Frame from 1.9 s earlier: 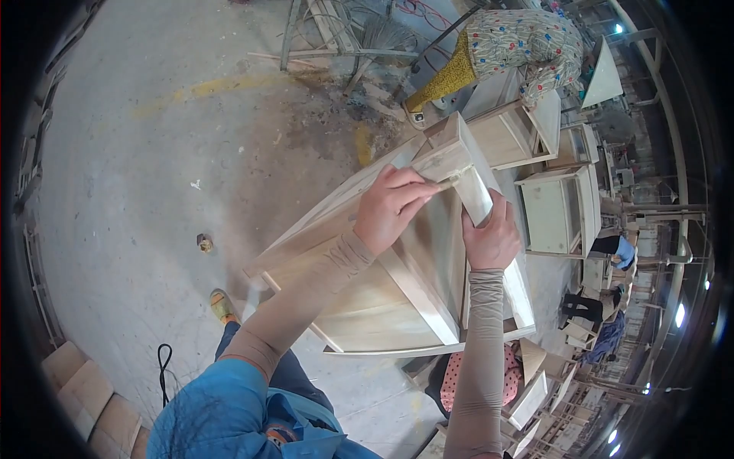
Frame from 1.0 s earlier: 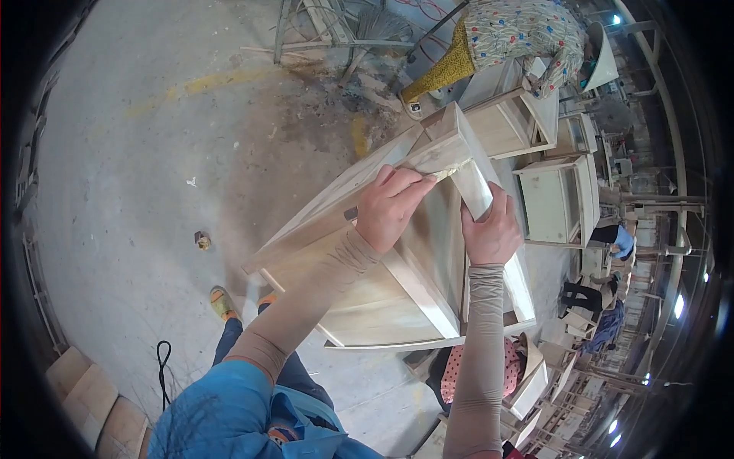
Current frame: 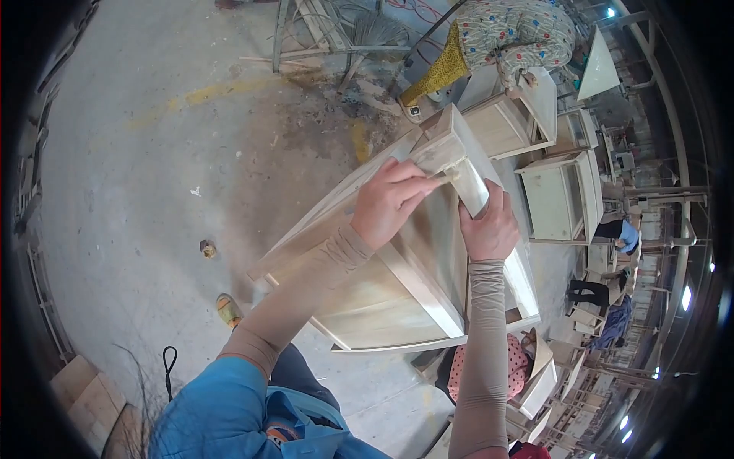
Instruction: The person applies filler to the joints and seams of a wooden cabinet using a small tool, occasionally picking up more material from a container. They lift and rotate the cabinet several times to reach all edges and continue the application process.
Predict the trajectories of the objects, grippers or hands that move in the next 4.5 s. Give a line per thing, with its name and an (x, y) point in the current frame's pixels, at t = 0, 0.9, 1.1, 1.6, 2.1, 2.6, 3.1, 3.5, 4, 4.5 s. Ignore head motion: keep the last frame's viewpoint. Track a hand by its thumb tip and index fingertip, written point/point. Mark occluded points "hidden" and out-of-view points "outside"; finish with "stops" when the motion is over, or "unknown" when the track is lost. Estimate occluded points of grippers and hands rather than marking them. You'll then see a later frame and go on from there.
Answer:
light wooden cabinet: (403, 249) (406, 250) (406, 250) (407, 251) (407, 250) (409, 250) (416, 252) (416, 253) (419, 254) hidden
narrow putty knife: (424, 181) (412, 181) (409, 181) (406, 187) (411, 186) (422, 180) (406, 174) (418, 180) (411, 170) (407, 165)
left hand: (423, 192)/(435, 182) (414, 187)/(424, 176) (410, 187)/(422, 177) (415, 192)/(426, 181) (415, 189)/(424, 178) (418, 180)/(421, 174) (405, 180)/(405, 177) (414, 187)/(424, 181) (408, 177)/(421, 170) (406, 170)/(421, 166)

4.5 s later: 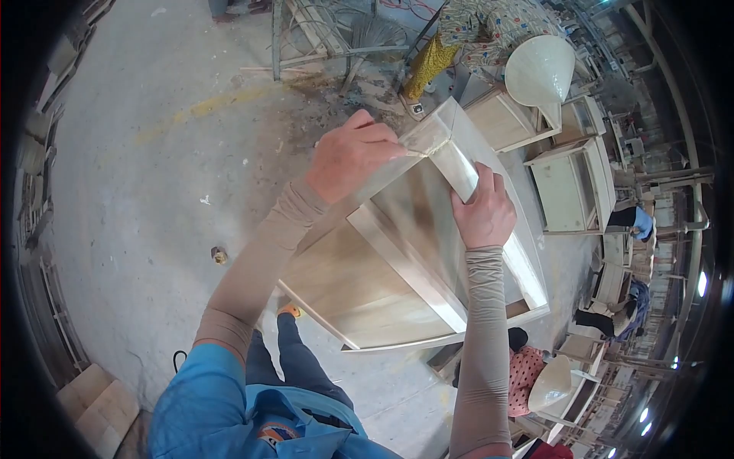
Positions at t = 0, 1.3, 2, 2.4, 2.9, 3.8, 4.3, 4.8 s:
narrow putty knife: (388, 151) (410, 182) (400, 156) (388, 146) (388, 150) (374, 157) (358, 154) (386, 141)
left hand: (388, 157)/(402, 152) (406, 183)/(409, 176) (403, 155)/(407, 147) (419, 149)/(426, 140) (425, 150)/(434, 141) (414, 165)/(419, 159) (398, 158)/(405, 151) (421, 148)/(429, 141)

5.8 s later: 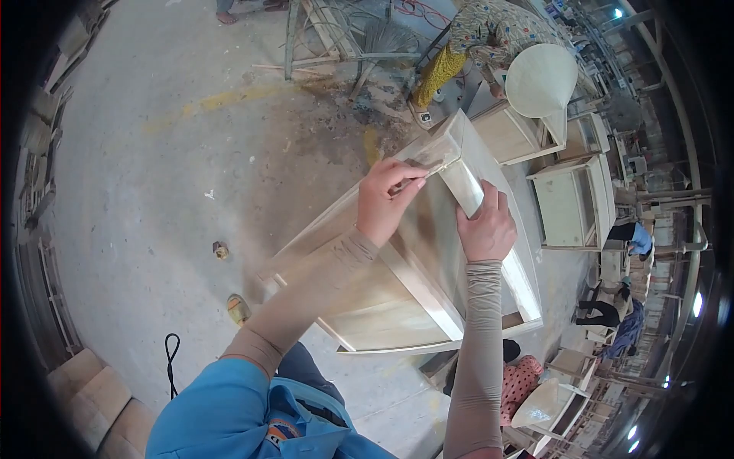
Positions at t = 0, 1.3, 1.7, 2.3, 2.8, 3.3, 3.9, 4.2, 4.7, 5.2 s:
light wooden cabinet: (411, 250) (412, 251) (412, 251) (408, 250) (383, 254) (388, 254) (387, 251) (390, 256) stops
narrow putty knife: (411, 179) (419, 181) (423, 176) (419, 176) (384, 176) (393, 176) (371, 172) (391, 173) (377, 177) (392, 169)
left hand: (419, 181)/(423, 172) (429, 184)/(433, 176) (429, 179)/(433, 170) (439, 181)/(443, 175) (423, 171)/(426, 162) (428, 176)/(433, 169) (409, 171)/(414, 166) (424, 174)/(429, 168) (413, 179)/(425, 172) (425, 171)/(431, 165)

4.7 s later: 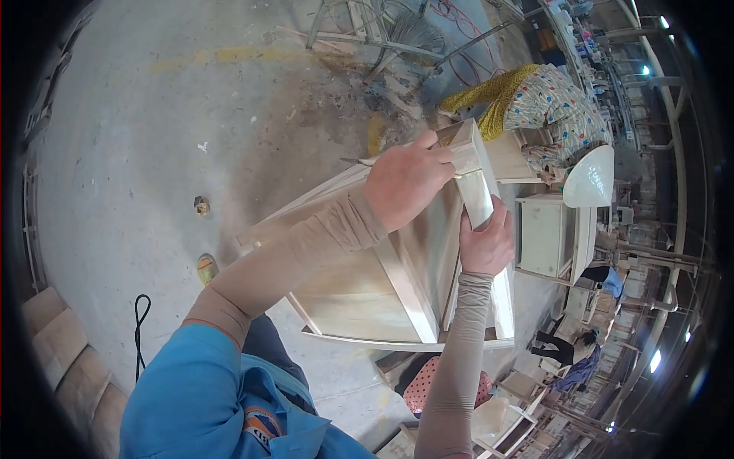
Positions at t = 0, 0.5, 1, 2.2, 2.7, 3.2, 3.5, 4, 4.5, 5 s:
light wooden cabinet: (392, 248) (393, 247) (394, 244) (407, 242) (408, 242) (408, 243) (407, 244) (398, 244) (371, 242) (364, 245)
narrow putty knife: (401, 169) (419, 165) (393, 161) (430, 175) (442, 171) (449, 159) (438, 168) (421, 147) (276, 173) (252, 216)
left hand: (438, 180)/(450, 176) (451, 175)/(458, 171) (431, 177)/(430, 178) (451, 182)/(461, 178) (457, 175)/(464, 169) (454, 159)/(459, 155) (454, 164)/(458, 160) (423, 148)/(426, 142) (285, 170)/(285, 165) (258, 218)/(261, 214)
right hand: (466, 215)/(494, 197) (465, 216)/(493, 197) (464, 216)/(492, 196) (466, 215)/(492, 195) (466, 217)/(492, 196) (465, 219)/(492, 197) (464, 220)/(491, 198) (462, 221)/(490, 199) (470, 202)/(496, 193) (473, 200)/(500, 197)

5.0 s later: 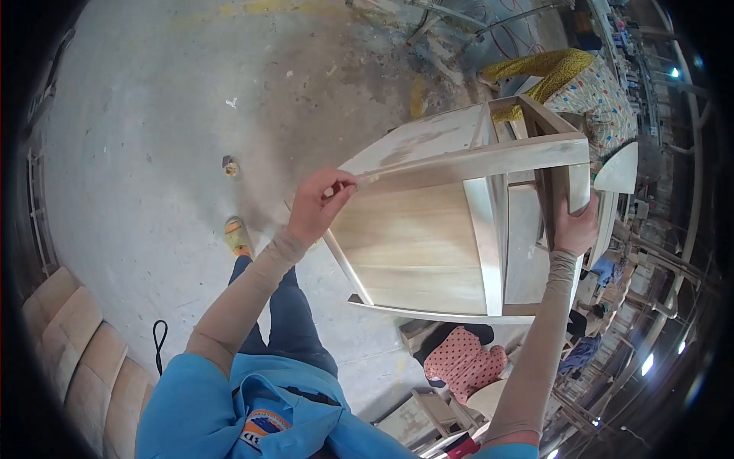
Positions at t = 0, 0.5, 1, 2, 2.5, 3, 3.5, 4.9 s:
light wooden cabinet: (450, 220) (466, 220) (470, 221) (467, 218) (452, 214) (439, 208) (437, 192) (400, 208)
narrow putty knife: (342, 186) (262, 229) (243, 236) (230, 223) (318, 219) (534, 252) (543, 251) (321, 343)
left hand: (350, 189)/(353, 184) (268, 227)/(267, 224) (250, 235)/(251, 231) (229, 221)/(238, 219) (341, 216)/(356, 211) (547, 262)/(541, 239) (569, 247)/(553, 250) (350, 334)/(342, 340)
right hand: (564, 190)/(585, 191) (564, 191)/(587, 195) (563, 192)/(588, 197) (571, 196)/(596, 193) (560, 234)/(582, 220) (550, 246)/(575, 227) (553, 250)/(579, 239) (399, 352)/(388, 338)

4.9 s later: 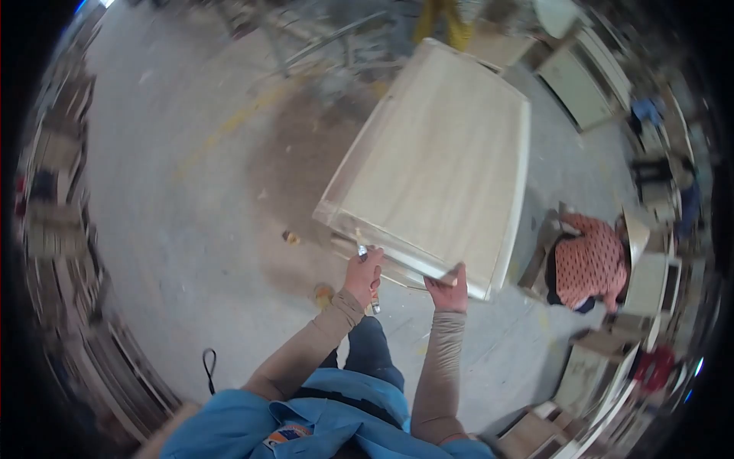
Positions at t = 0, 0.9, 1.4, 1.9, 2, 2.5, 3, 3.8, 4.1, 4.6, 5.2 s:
light wooden cabinet: (427, 178) (424, 201) (411, 215) stops
narrow putty knife: (367, 270) (319, 306) (256, 265) (277, 253) (278, 253) (283, 248) stops
dark sandpaper piece: (287, 235) (287, 235) (287, 235) (285, 234) (285, 233) (307, 250) (289, 271) (293, 300) (303, 293) (299, 287) (299, 284)
left hand: (381, 248)/(379, 257) (325, 305)/(326, 296) (262, 269)/(258, 264) (279, 250)/(278, 251) (281, 250)/(280, 251) (285, 245)/(284, 245) (275, 260)/(280, 261) (292, 294)/(297, 293) (302, 288)/(304, 283) (302, 286)/(299, 283) (305, 282)/(297, 278)
right hand: (463, 264)/(449, 260) (425, 301)/(417, 294) (286, 272)/(289, 266) (285, 233)/(290, 231) (286, 233)/(290, 232) (307, 250)/(310, 244) (287, 274)/(290, 271) (343, 256)/(347, 235) (347, 255)/(349, 236) (346, 252)/(348, 229) (319, 230)/(316, 211)

